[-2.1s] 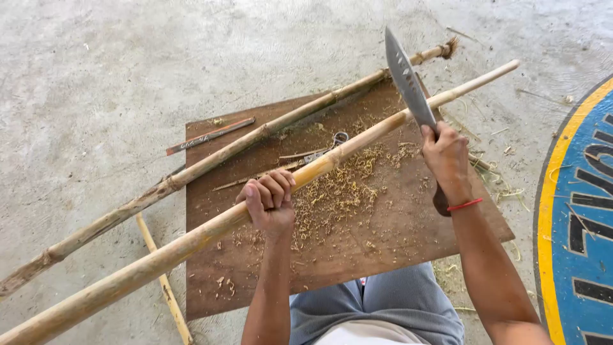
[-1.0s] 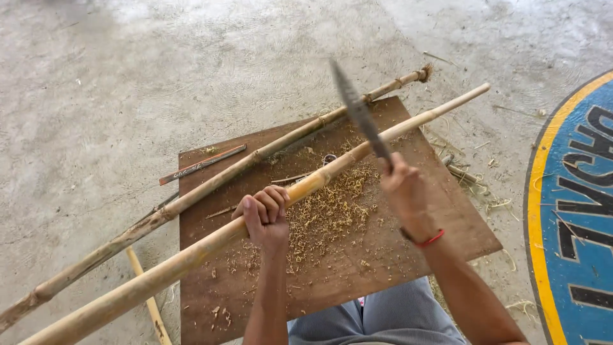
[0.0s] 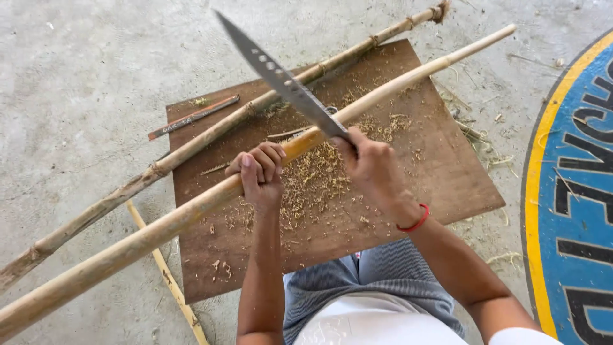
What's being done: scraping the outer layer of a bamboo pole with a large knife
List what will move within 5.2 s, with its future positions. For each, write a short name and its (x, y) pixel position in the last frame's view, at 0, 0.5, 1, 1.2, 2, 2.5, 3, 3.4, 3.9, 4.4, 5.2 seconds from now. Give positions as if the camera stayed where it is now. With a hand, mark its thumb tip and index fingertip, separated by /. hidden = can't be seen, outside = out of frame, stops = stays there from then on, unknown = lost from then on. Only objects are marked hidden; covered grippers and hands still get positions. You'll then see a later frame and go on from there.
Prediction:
large knife with perforated blade: (306, 105) (337, 97) (422, 77) (368, 82) (437, 79) (332, 105) (342, 105) (364, 101) (280, 130) (424, 80) (385, 88)
long pale smooth bamboo pole: (290, 150) (292, 153) (265, 149) (267, 145) (254, 153) (253, 154) (264, 148) (267, 150) (266, 147) (265, 156) (261, 158)
left hand: (248, 157)/(260, 179) (251, 162)/(263, 184) (200, 154)/(230, 165) (201, 150)/(232, 162) (182, 163)/(214, 172) (182, 163)/(215, 170) (209, 154)/(235, 160) (211, 162)/(236, 161) (216, 159)/(242, 162) (200, 170)/(231, 175) (198, 168)/(227, 179)
right hand: (339, 142)/(343, 148) (354, 133)/(361, 146) (423, 98)/(425, 107) (376, 108)/(383, 120) (437, 95)/(439, 106) (350, 138)/(356, 148) (355, 133)/(359, 144) (373, 125)/(378, 136) (310, 159)/(319, 165) (428, 98)/(434, 108) (397, 111)/(402, 122)

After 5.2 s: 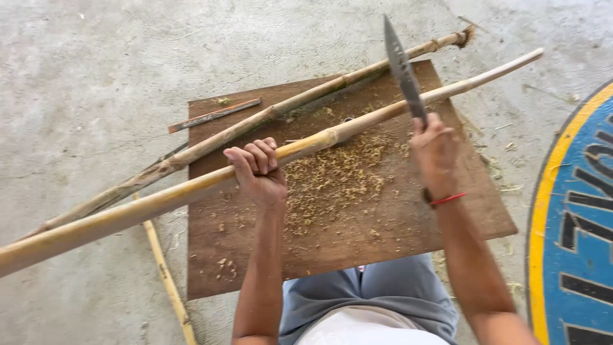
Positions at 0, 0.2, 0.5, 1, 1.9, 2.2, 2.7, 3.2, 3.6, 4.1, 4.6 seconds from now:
large knife with perforated blade: (412, 96) (342, 102) (448, 86) (329, 119) (407, 106) (430, 106) (460, 93) (295, 126) (464, 83) (363, 99) (445, 84)
long pale smooth bamboo pole: (286, 152) (296, 144) (286, 144) (283, 149) (260, 143) (253, 139) (250, 138) (253, 141) (249, 147) (252, 141) (250, 141)
left hand: (225, 156)/(251, 169) (240, 146)/(260, 161) (217, 151)/(244, 166) (217, 153)/(244, 170) (193, 143)/(212, 140) (183, 140)/(201, 135) (182, 138)/(200, 137) (187, 142)/(204, 138) (173, 155)/(208, 164) (178, 144)/(209, 157) (169, 148)/(203, 157)
right hand: (422, 120)/(424, 131) (361, 133)/(367, 143) (447, 107)/(449, 119) (357, 147)/(363, 162) (413, 125)/(420, 131) (437, 126)/(442, 136) (462, 116)/(466, 126) (322, 150)/(327, 160) (464, 97)/(467, 105) (370, 119)/(374, 129) (448, 101)/(449, 112)

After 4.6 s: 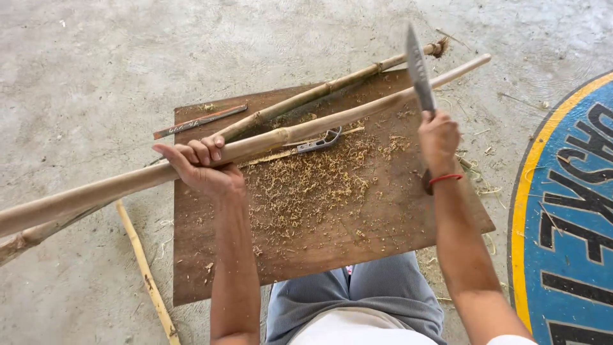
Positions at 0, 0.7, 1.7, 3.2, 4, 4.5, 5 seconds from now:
large knife with perforated blade: (424, 96) (344, 94) (371, 93) (366, 106) (361, 103) (339, 107) (350, 115)
long pale smooth bamboo pole: (239, 149) (236, 148) (247, 149) (264, 149) (263, 151) (269, 150) (269, 154)
left hand: (156, 156)/(191, 165) (155, 150)/(188, 163) (168, 155)/(203, 166) (193, 153)/(224, 168) (196, 157)/(224, 171) (208, 155)/(233, 171) (208, 156)/(233, 174)
right hand: (428, 112)/(429, 122) (352, 119)/(354, 126) (376, 115)/(380, 127) (371, 124)/(375, 132) (367, 126)/(370, 137) (349, 134)/(350, 140) (357, 139)/(359, 149)

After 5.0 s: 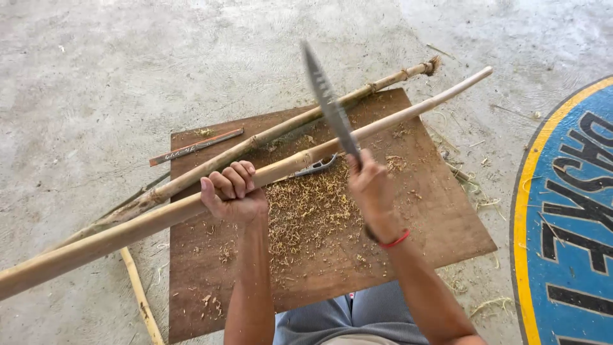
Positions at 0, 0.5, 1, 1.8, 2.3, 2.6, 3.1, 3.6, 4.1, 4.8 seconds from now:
large knife with perforated blade: (344, 131) (380, 119) (285, 146) (270, 147) (398, 119) (322, 119) (373, 109) (372, 111) (295, 135) (306, 133)
long pale smooth bamboo pole: (264, 175) (259, 171) (257, 172) (248, 170) (250, 166) (257, 166) (259, 167) (261, 171) (260, 171) (256, 175)
left hand: (203, 182)/(229, 197) (196, 178)/(220, 191) (194, 175)/(217, 189) (188, 173)/(211, 181) (188, 175)/(212, 177) (190, 177)/(218, 183) (192, 174)/(219, 183) (192, 179)/(222, 189) (194, 177)/(221, 188) (193, 181)/(216, 193)
right hand: (352, 155)/(354, 165) (385, 140)/(388, 152) (309, 173)/(314, 180) (297, 173)/(302, 181) (398, 133)/(399, 142) (334, 143)/(340, 150) (380, 133)/(384, 142) (379, 132)/(381, 140) (311, 160)/(315, 166) (320, 153)/(324, 159)

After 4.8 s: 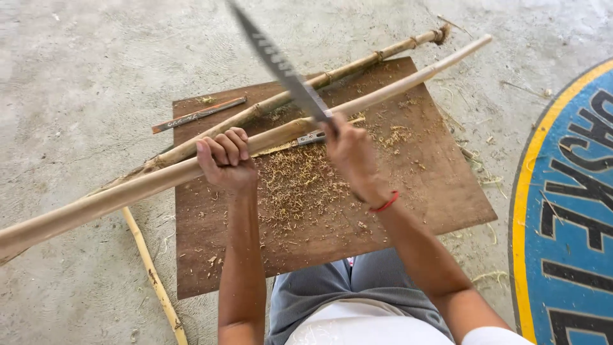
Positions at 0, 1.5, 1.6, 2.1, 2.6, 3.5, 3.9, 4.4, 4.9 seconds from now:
large knife with perforated blade: (309, 101) (386, 84) (416, 89) (336, 91) (330, 100) (309, 108) (379, 87) (323, 87) (381, 83)
long pale smooth bamboo pole: (260, 142) (252, 145) (251, 146) (244, 144) (240, 142) (234, 129) (259, 132) (268, 132) (271, 132)
left hand: (197, 147)/(220, 161) (191, 155)/(216, 168) (190, 155)/(215, 169) (176, 148)/(205, 161) (170, 148)/(197, 163) (168, 132)/(191, 134) (207, 126)/(227, 144) (222, 129)/(236, 148) (230, 126)/(241, 147)
right hand: (324, 121)/(328, 128) (393, 104)/(397, 112) (416, 106)/(419, 115) (349, 112)/(350, 112) (350, 131)/(353, 139) (324, 131)/(329, 137) (384, 110)/(386, 116) (333, 110)/(339, 111) (385, 106)/(388, 117)

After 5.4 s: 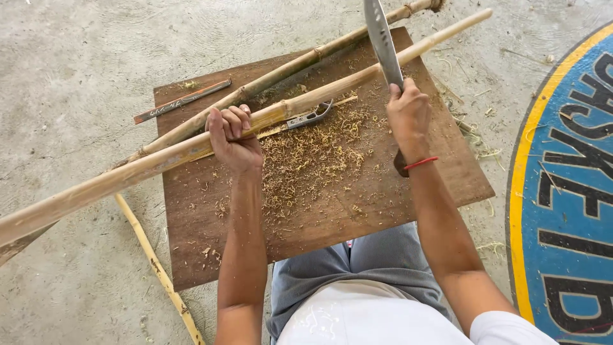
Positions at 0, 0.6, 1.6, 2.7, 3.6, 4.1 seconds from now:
large knife with perforated blade: (390, 65) (390, 58) (334, 72) (401, 67) (443, 68) (435, 70)
long pale smooth bamboo pole: (257, 120) (254, 125) (272, 109) (295, 147) (292, 149) (295, 155)
left hand: (211, 113)/(226, 135) (208, 118)/(224, 141) (290, 79)/(302, 97) (341, 140)/(322, 149) (334, 147)/(317, 154) (342, 154)/(322, 157)
right hand: (388, 84)/(392, 95) (391, 80)/(393, 90) (354, 93)/(359, 103) (411, 93)/(413, 97) (445, 84)/(446, 89) (443, 86)/(444, 92)

